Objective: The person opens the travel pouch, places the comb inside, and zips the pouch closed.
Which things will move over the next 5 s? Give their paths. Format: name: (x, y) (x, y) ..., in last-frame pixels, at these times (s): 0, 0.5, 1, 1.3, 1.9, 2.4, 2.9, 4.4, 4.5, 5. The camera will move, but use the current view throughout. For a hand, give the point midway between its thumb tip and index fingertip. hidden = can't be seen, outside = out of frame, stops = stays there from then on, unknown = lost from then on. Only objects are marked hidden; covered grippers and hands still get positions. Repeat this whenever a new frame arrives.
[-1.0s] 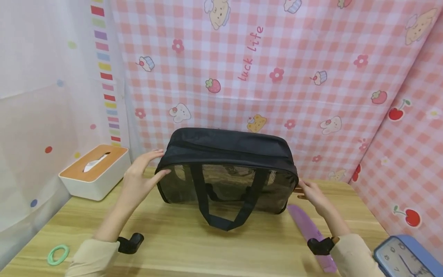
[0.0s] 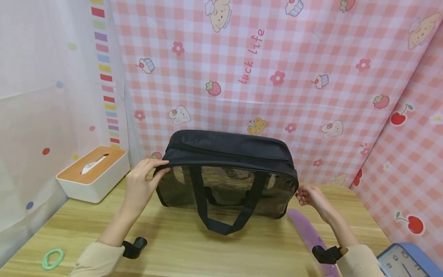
right hand: (293, 188) (294, 182) (298, 178) (299, 174) (300, 168) (297, 160) (294, 156) (269, 145) (267, 144) (257, 141)

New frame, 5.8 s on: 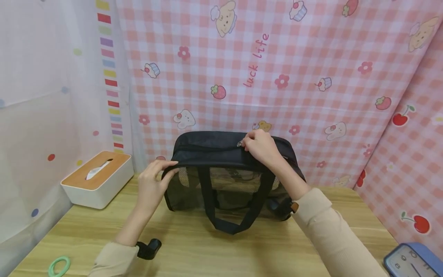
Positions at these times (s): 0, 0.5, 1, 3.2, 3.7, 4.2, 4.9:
purple comb: (322, 243) (322, 243) (322, 243) (329, 228) (345, 181) (310, 154) (251, 165)
left hand: (179, 166) (179, 167) (179, 168) (233, 155) stops
right hand: (242, 143) (220, 145) (201, 149) (335, 231) (350, 191) (319, 164) (256, 160)

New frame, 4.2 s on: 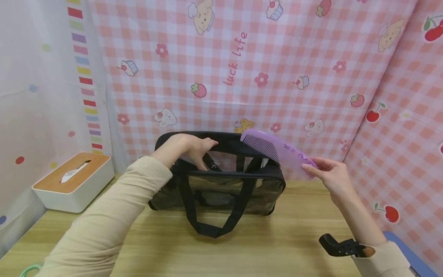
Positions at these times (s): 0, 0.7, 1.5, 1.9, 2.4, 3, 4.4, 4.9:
purple comb: (280, 150) (226, 163) (221, 205) stops
left hand: (213, 154) (213, 155) (204, 145) (169, 163) (154, 172) stops
right hand: (296, 160) (237, 158) (231, 150) (194, 155) (173, 162) (178, 156) (208, 151) (218, 151)

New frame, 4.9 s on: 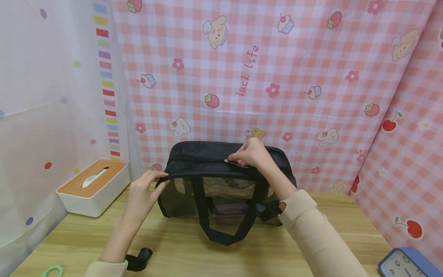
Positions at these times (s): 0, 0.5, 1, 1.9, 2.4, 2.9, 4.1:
right hand: (231, 158) (238, 159) (243, 156) (266, 156) (280, 158) (288, 160) (300, 182)

